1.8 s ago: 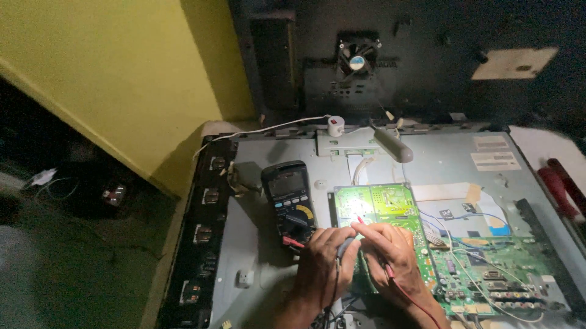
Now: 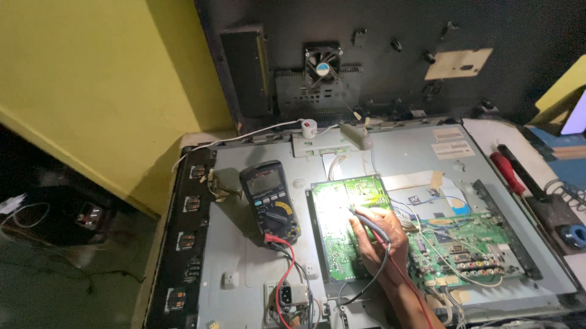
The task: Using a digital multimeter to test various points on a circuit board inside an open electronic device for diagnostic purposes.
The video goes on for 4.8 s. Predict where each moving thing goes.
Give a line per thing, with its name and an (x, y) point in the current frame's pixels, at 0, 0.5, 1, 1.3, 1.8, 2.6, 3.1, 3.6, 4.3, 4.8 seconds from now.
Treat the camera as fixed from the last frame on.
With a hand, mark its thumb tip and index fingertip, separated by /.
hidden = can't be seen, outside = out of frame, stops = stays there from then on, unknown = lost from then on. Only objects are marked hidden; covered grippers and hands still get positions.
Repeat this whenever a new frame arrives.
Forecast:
green circuit board: (355, 227) (355, 227) (355, 227) (358, 227) (366, 226) (374, 248) (375, 235) (369, 211) (359, 208) (353, 212)
red multimeter probe: (374, 232) (396, 233) (436, 242) (427, 258) (453, 268) (444, 317) (464, 283) (450, 253) (437, 239) (437, 240)
black multimeter probe: (371, 226) (396, 223) (430, 247) (420, 257) (446, 274) (435, 324) (457, 288) (443, 258) (433, 247) (432, 249)
right hand: (355, 219)/(358, 208) (377, 212)/(381, 201) (420, 236)/(410, 236) (406, 251)/(409, 244) (413, 250)/(422, 249) (411, 306)/(415, 305) (426, 266)/(438, 270) (414, 240)/(425, 241) (403, 232)/(416, 234) (402, 235)/(414, 235)

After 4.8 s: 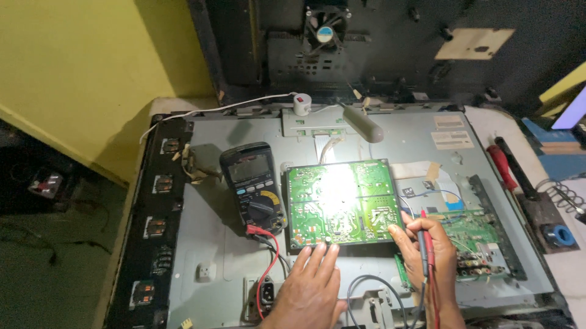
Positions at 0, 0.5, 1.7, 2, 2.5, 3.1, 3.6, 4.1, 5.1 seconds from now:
red multimeter probe: (428, 240) (421, 239) (408, 231) (370, 238) (362, 232) stops
black multimeter probe: (422, 249) (415, 247) (301, 252) (298, 247) (302, 238) (302, 230) (306, 230) stops
left hand: (347, 304)/(337, 270) (322, 243)/(318, 241) (315, 237)/(320, 222) (320, 237)/(317, 231) (320, 234)/(321, 226) (318, 228)/(318, 224) (321, 229)/(319, 222) stops
right hand: (391, 232)/(404, 233) (396, 234)/(394, 220) (391, 222)/(394, 219) (359, 236)/(359, 233) (353, 231)/(352, 226) stops

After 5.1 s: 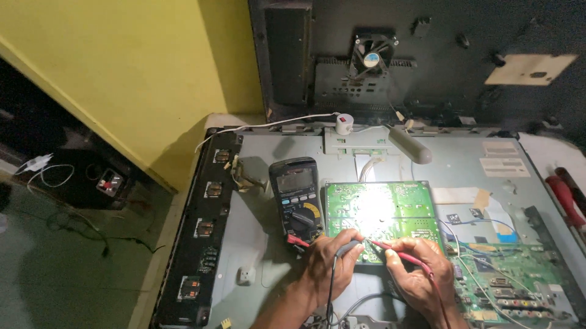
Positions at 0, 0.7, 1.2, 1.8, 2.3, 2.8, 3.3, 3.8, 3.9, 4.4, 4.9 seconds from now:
black multimeter probe: (347, 248) (348, 248) (268, 230) (271, 224) (263, 241) (340, 240) stops
left hand: (363, 247)/(361, 242) (363, 247)/(362, 242) (272, 205)/(270, 191) (283, 202)/(272, 188) (272, 220)/(271, 214) (353, 243)/(355, 239) (352, 240)/(352, 239) (353, 241)/(353, 240) stops

